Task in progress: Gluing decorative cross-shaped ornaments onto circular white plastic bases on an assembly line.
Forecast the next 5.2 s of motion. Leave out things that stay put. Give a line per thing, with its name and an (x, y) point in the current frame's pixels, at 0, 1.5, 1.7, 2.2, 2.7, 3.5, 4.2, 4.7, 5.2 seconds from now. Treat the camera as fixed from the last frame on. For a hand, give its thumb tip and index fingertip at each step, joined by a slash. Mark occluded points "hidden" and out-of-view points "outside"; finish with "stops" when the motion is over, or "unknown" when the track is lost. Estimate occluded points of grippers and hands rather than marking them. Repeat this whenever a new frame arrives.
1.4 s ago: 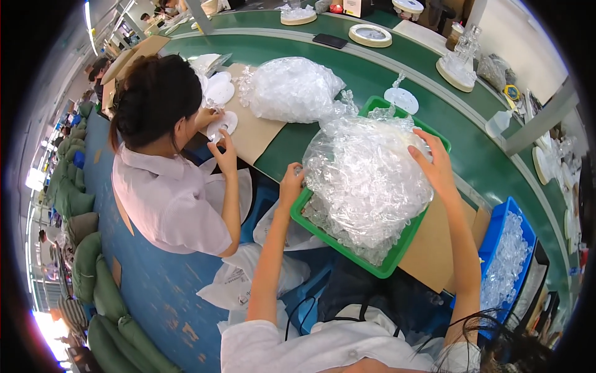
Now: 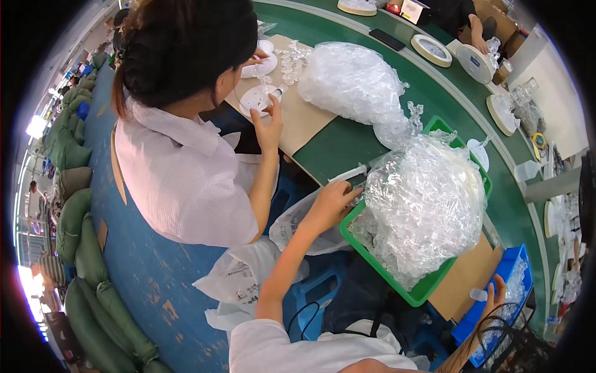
white round base with clear cross: (478, 154) (478, 154) (528, 202) (530, 213) (492, 227) (475, 236) stops
clear plastic cross ornament: hidden (508, 144) (508, 144) (508, 144) (474, 144) (443, 143) (384, 144) hidden hidden
left hand: (351, 206)/(359, 189) (432, 302)/(424, 293) (444, 289)/(433, 283) (443, 108)/(451, 110) (440, 129)/(444, 132) (338, 113)/(333, 108) (348, 138)/(343, 132) (466, 296)/(472, 270) (448, 259)/(454, 243)
right hand: (491, 285)/(496, 276) (489, 193)/(494, 182) (491, 198)/(491, 193) (492, 226)/(489, 220) (471, 249)/(471, 243) (477, 248)/(476, 242) (492, 299)/(498, 286) (466, 304)/(466, 295) (474, 301)/(470, 294)

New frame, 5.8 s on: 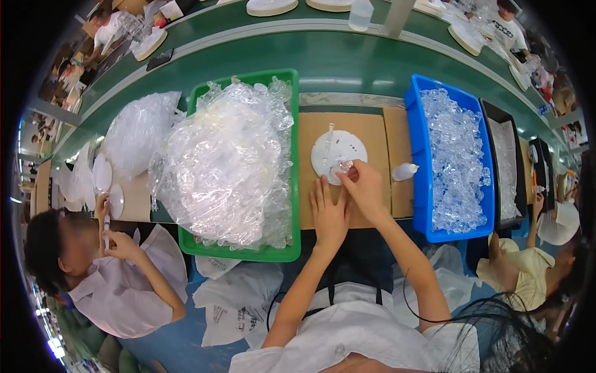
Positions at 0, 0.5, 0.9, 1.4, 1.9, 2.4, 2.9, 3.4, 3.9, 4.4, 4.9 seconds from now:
white round base with clear cross: (338, 154) (338, 154) (341, 151) (340, 157) (337, 162) (336, 161) (336, 161) (340, 162) (339, 162) (338, 161) (354, 160)
small glue bottle with yellow nozzle: (404, 172) (404, 172) (404, 172) (404, 172) (404, 172) (404, 172) (404, 172) (404, 172) (396, 180) (365, 199) (373, 198)
clear plastic figurine: (342, 169) (336, 168) (334, 167) stops
small clear plastic ornament: hidden hidden hidden hidden (460, 172) (358, 171) (346, 170) (365, 171) stops
left hand: (347, 203)/(343, 184) (350, 206)/(344, 185) (350, 204)/(344, 178) (345, 200)/(338, 181) (335, 206)/(330, 188) (342, 206)/(335, 188) (350, 207)/(341, 181) (346, 207)/(341, 180) (344, 207)/(340, 180) (343, 206)/(339, 180) (353, 208)/(349, 182)
right hand: (339, 175)/(348, 173) (335, 175)/(344, 170) (333, 173)/(343, 168) (438, 173)/(439, 165) (452, 173)/(451, 168) (364, 182)/(361, 176) (353, 178)/(353, 174) (394, 192)/(415, 181) (384, 185)/(403, 173) (356, 204)/(368, 195) (363, 203)/(373, 194)

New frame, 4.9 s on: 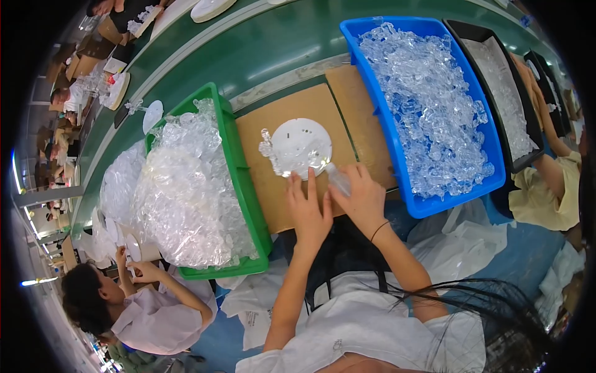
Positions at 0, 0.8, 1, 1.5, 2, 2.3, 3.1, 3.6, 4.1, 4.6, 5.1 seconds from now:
white round base with clear cross: (300, 147) (313, 145) (313, 145) (316, 144) (316, 145) (315, 143) (314, 143) (315, 141) (312, 142) (278, 88) (253, 55)
small glue bottle with yellow nozzle: (339, 180) (342, 193) (340, 195) (332, 198) (335, 200) (336, 198) (336, 197) (336, 196) (360, 139) stops
left hand: (326, 194)/(310, 169) (314, 191)/(309, 170) (316, 192)/(312, 171) (313, 195)/(311, 177) (313, 195)/(311, 179) (309, 192)/(307, 176) (304, 161)/(307, 157) (305, 160)/(307, 154) (287, 141)/(275, 130) (252, 66)/(248, 59) (223, 35)/(223, 28)
right hand: (332, 188)/(342, 174) (335, 199)/(346, 185) (333, 200)/(345, 186) (328, 204)/(340, 189) (332, 204)/(342, 191) (333, 203)/(343, 190) (331, 204)/(342, 191) (330, 201)/(342, 190) (347, 148)/(368, 134) (357, 199)/(381, 167) (297, 2)/outside

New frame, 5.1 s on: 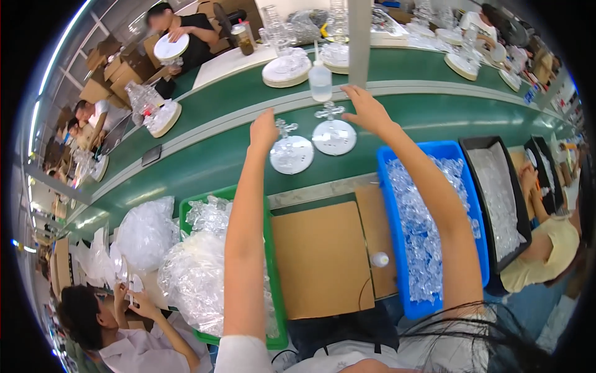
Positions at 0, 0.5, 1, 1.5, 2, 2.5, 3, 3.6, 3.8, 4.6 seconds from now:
white round base with clear cross: (292, 154) (342, 162) (342, 162) (342, 162) (342, 162) (342, 162) (342, 162) (342, 162) (342, 162) hidden
white round base with clear cross: (333, 136) (338, 174) (314, 241) (314, 241) (317, 229) (330, 243) (334, 241) (342, 255) (340, 258) hidden
clear plastic figurine: hidden hidden hidden (324, 285) (316, 233) (318, 252) (320, 251) hidden hidden hidden
left hand: (268, 126)/(269, 118) (242, 220)/(240, 213) (253, 239)/(254, 229) (322, 296)/(319, 286) (331, 258)/(317, 244) (364, 276)/(345, 260) (364, 276)/(348, 261) (358, 278)/(348, 264) (350, 277)/(342, 262) (363, 282)/(354, 270)
right hand: (341, 115)/(339, 91) (341, 145)/(338, 136) (337, 224)/(325, 203) (327, 295)/(318, 274) (321, 239)/(319, 226) (324, 251)/(328, 239) (327, 245)/(332, 235) (327, 246)/(334, 232) (332, 245)/(337, 230) (343, 253)/(350, 244)

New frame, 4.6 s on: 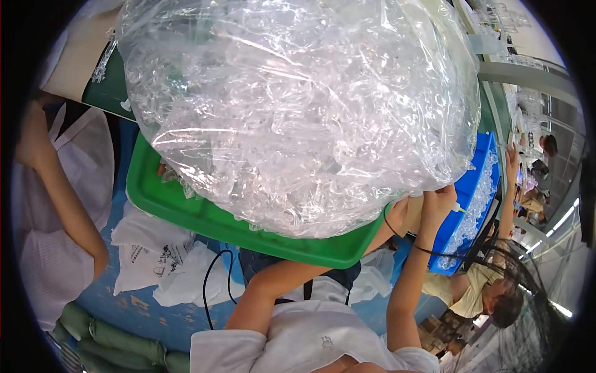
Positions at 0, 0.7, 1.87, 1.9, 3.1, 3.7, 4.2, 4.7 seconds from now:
small clear plastic ornament: hidden hidden hidden hidden (418, 199) (414, 180) stops
left hand: (397, 208)/(401, 190) (394, 209)/(403, 188) (397, 207)/(403, 186) (398, 204)/(404, 185) (383, 196)/(390, 176) (382, 197)/(400, 175) stops
right hand: (424, 172)/(433, 170) (420, 168)/(430, 164) (418, 169)/(428, 161) (417, 168)/(428, 160) (422, 207)/(429, 199) (418, 184)/(421, 182) (412, 200)/(421, 192) (420, 202)/(434, 201)

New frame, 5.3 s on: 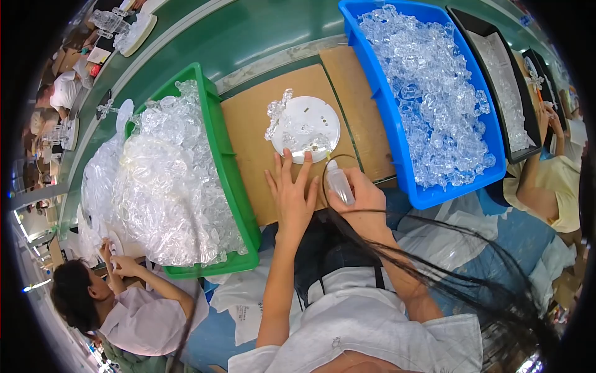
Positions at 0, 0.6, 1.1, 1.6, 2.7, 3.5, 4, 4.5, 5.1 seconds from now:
white round base with clear cross: (307, 129) (314, 127) (306, 124) (275, 128) (270, 130) (286, 67) outside stops
white round base with clear cross: (125, 115) (125, 115) (125, 115) (125, 115) (125, 115) (125, 115) (213, 29) (282, 97) (297, 110)
small glue bottle with yellow nozzle: (339, 184) (330, 193) (322, 192) (311, 185) (312, 185) (359, 117) stops
right hand: (333, 192)/(343, 173) (324, 202)/(334, 187) (319, 200)/(325, 181) (312, 193)/(320, 179) (314, 192)/(323, 173) (354, 162)/(373, 138) (354, 167)/(367, 148) (352, 162)/(359, 145) (355, 164)/(358, 148)

